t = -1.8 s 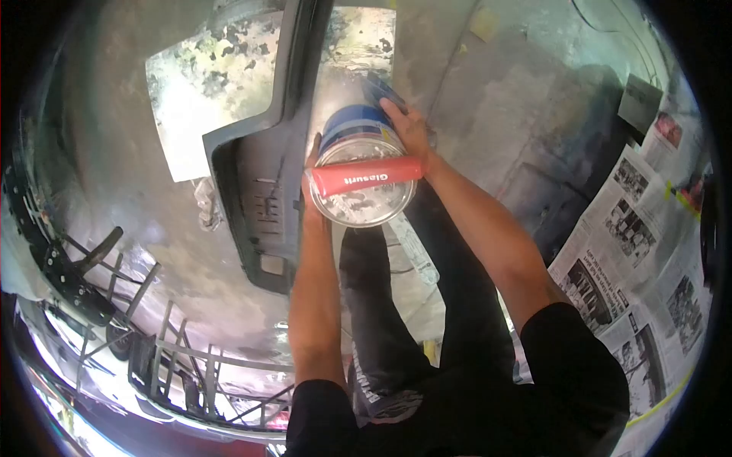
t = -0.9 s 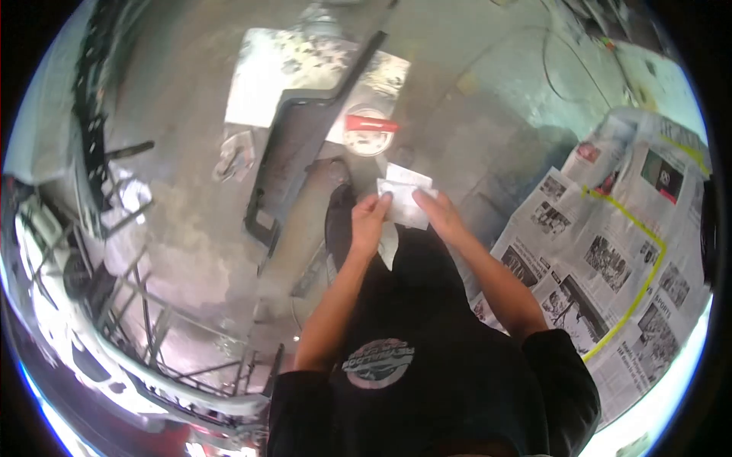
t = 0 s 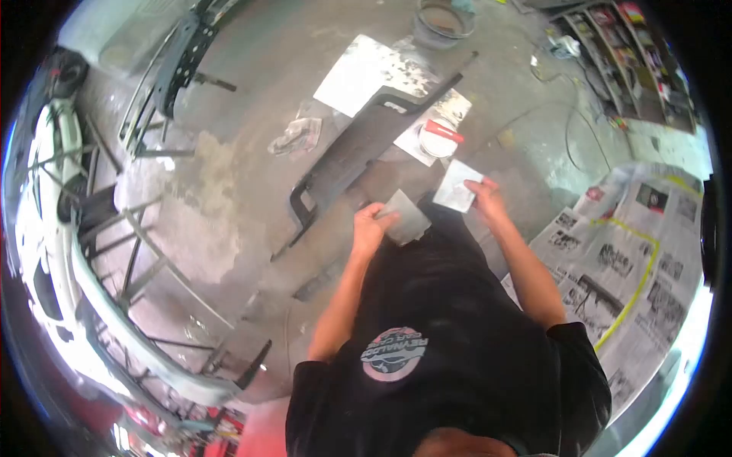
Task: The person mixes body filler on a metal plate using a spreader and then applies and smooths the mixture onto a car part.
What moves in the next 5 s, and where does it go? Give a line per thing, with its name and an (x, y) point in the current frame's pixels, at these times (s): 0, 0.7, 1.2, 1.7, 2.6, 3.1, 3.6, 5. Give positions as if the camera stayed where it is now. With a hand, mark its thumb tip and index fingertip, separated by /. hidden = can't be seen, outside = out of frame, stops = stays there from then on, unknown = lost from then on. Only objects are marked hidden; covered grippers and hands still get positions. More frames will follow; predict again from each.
square metal mixing plate: (404, 218) (375, 192) (356, 112) (261, 46) (254, 73) (273, 74) (286, 74) (307, 60)
square metal spreader: (457, 186) (407, 160) (364, 90) (285, 31) (272, 73) (286, 78) (298, 78) (317, 64)
long metal stirring stick: (446, 167) (446, 167) (446, 167) hidden hidden (423, 151) (423, 153) hidden
left hand: (397, 213)/(395, 210) (368, 176)/(369, 172) (354, 96)/(361, 95) (263, 35)/(272, 40) (263, 65)/(264, 66) (281, 68)/(281, 70) (295, 68)/(295, 70) (311, 53)/(310, 55)
right hand: (468, 182)/(465, 175) (425, 164)/(423, 157) (379, 108)/(373, 102) (286, 44)/(283, 42) (409, 152)/(409, 155) (430, 151)/(429, 153) (429, 152)/(427, 155) (348, 107)/(348, 110)

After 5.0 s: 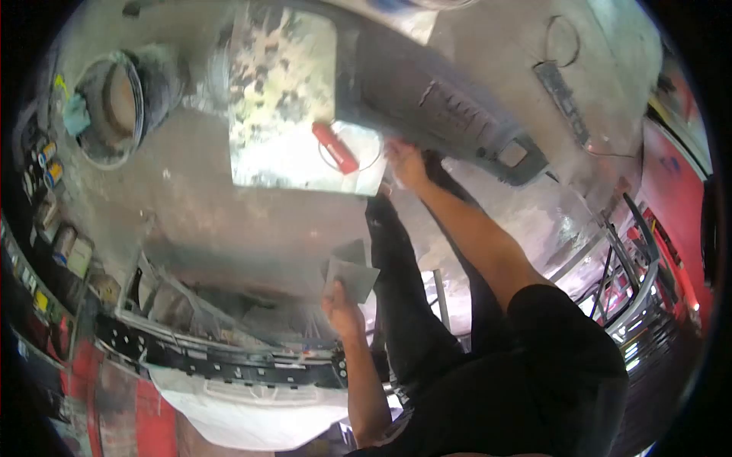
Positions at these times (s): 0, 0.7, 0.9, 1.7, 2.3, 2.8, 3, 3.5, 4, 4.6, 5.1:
square metal mixing plate: (351, 280) (401, 256) (419, 249) (440, 196) (422, 39) outside outside outside outside outside outside
square metal spreader: (347, 255) (395, 217) (410, 203) (433, 143) outside outside outside outside outside outside outside
left hand: (337, 282)/(337, 275) (380, 253)/(377, 239) (396, 243)/(393, 227) (414, 187)/(406, 169) outside outside outside outside outside outside outside
right hand: (385, 148)/(386, 143) outside outside outside (628, 18)/(605, 5) unknown

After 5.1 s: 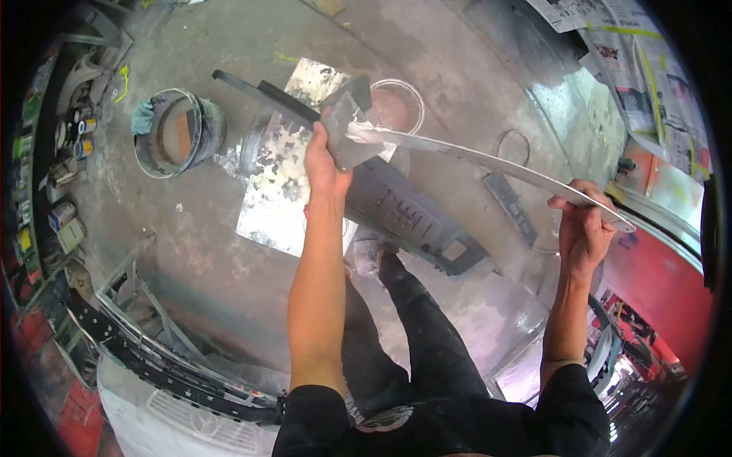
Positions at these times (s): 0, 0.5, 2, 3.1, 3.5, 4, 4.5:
red hardener tube: hidden hidden (308, 241) outside outside outside outside
square metal mixing plate: (350, 131) (357, 136) (290, 305) (214, 456) outside outside outside
square metal spreader: (356, 93) (361, 95) hidden (190, 444) outside outside outside
long metal stirring stick: (492, 162) (492, 168) (407, 133) hidden hidden hidden hidden
left hand: (316, 120)/(332, 108) (320, 121)/(337, 107) (267, 302)/(275, 290) (169, 454)/(164, 425) outside/(185, 440) outside outside
right hand: (592, 215)/(586, 187) (595, 214)/(583, 187) (312, 231)/(304, 228) unknown

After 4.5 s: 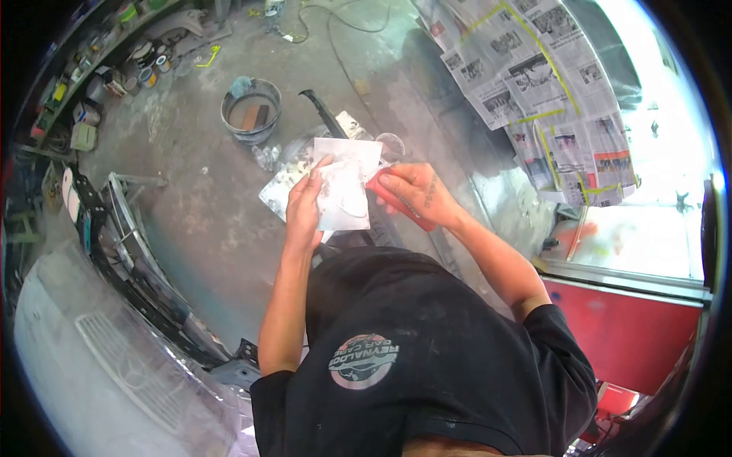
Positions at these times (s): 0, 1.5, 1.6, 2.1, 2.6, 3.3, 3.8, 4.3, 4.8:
red hardener tube: (399, 200) (364, 194) (364, 193) (375, 183) (329, 216) (317, 195) stops
square metal mixing plate: (342, 195) (329, 219) (329, 218) (317, 210) (289, 276) (305, 271) (301, 220) (140, 229) (88, 165)
square metal spreader: (352, 153) (334, 173) (333, 174) (317, 174) (273, 254) (287, 252) (279, 194) (179, 115) (155, 76)
left hand: (317, 166)/(335, 155) (302, 192)/(321, 178) (301, 192)/(321, 178) (293, 195)/(307, 184) (266, 272)/(268, 267) (282, 266)/(284, 267) (265, 224)/(271, 207) (116, 233)/(127, 215) (75, 169)/(82, 160)
right hand: (385, 174)/(374, 182) (357, 202)/(353, 197) (358, 201)/(355, 196) (365, 170)/(358, 173) (324, 212)/(326, 215) (324, 219)/(323, 213) (303, 190)/(295, 196) (189, 100)/(188, 103) (159, 62)/(160, 63)

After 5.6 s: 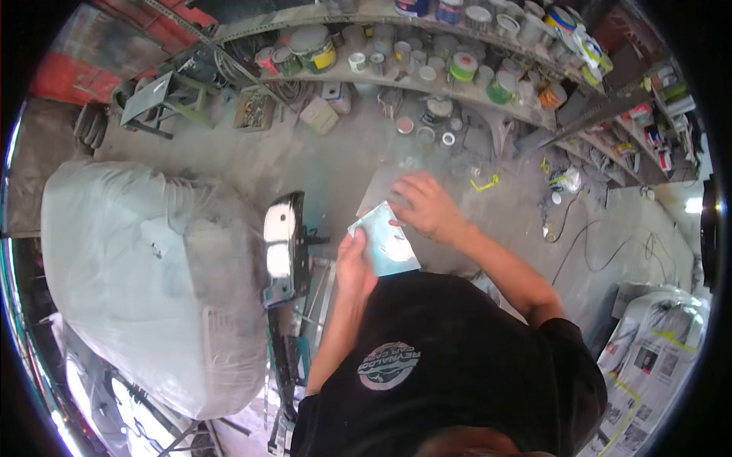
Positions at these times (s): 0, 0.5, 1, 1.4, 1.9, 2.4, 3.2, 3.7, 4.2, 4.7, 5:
square metal mixing plate: (385, 240) (270, 117) (230, 113) (196, 136) (169, 197) (162, 225) (185, 219) (179, 210) (208, 222) (189, 232) (180, 225)
square metal spreader: (383, 192) (314, 75) (223, 75) (169, 126) (142, 183) (143, 212) (141, 202) (184, 211) (177, 213) (162, 224) (135, 217)
left hand: (359, 226)/(370, 207) (248, 116)/(258, 108) (208, 125)/(216, 117) (178, 155)/(185, 146) (159, 219)/(164, 209) (161, 244)/(161, 235) (189, 240)/(189, 246) (185, 228)/(181, 239) (213, 241)/(209, 239) (194, 245)/(195, 249) (182, 231)/(184, 241)
right hand: (405, 210)/(387, 198) (319, 69)/(318, 68) (239, 61)/(223, 66) (182, 109)/(167, 116) (143, 170)/(138, 180) (147, 198)/(146, 208) (140, 193)/(137, 201) (178, 199)/(181, 212) (180, 196)/(182, 202) (161, 215)/(164, 217) (134, 211)/(129, 213)

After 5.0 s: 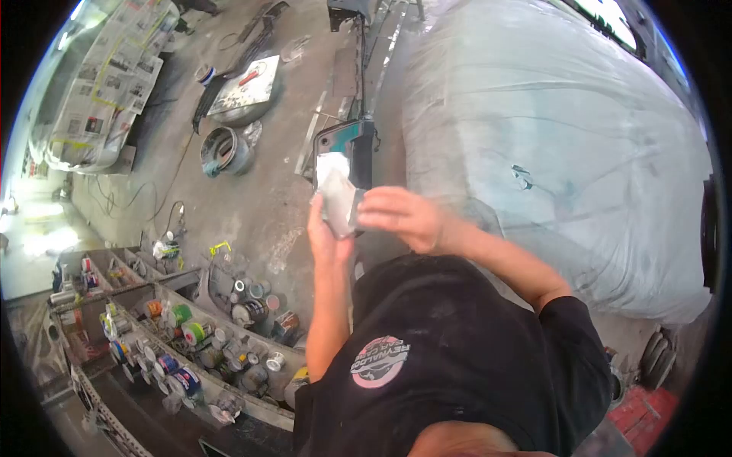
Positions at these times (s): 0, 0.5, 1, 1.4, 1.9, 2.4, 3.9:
square metal mixing plate: (337, 202) (333, 210) (319, 222) (328, 227) (333, 224) (309, 210) (323, 193)
square metal spreader: (359, 210) (376, 176) (356, 232) (344, 239) (359, 215) (371, 227) (378, 215)
left hand: (318, 193)/(333, 179) (300, 200)/(320, 186) (295, 210)/(312, 200) (314, 219)/(324, 206) (311, 213)/(332, 206) (276, 203)/(293, 188) (304, 185)/(320, 172)
right hand: (394, 225)/(363, 217) (402, 201)/(377, 175) (374, 251)/(348, 243) (370, 260)/(332, 258) (368, 246)/(340, 228) (400, 243)/(374, 227) (403, 223)/(371, 213)

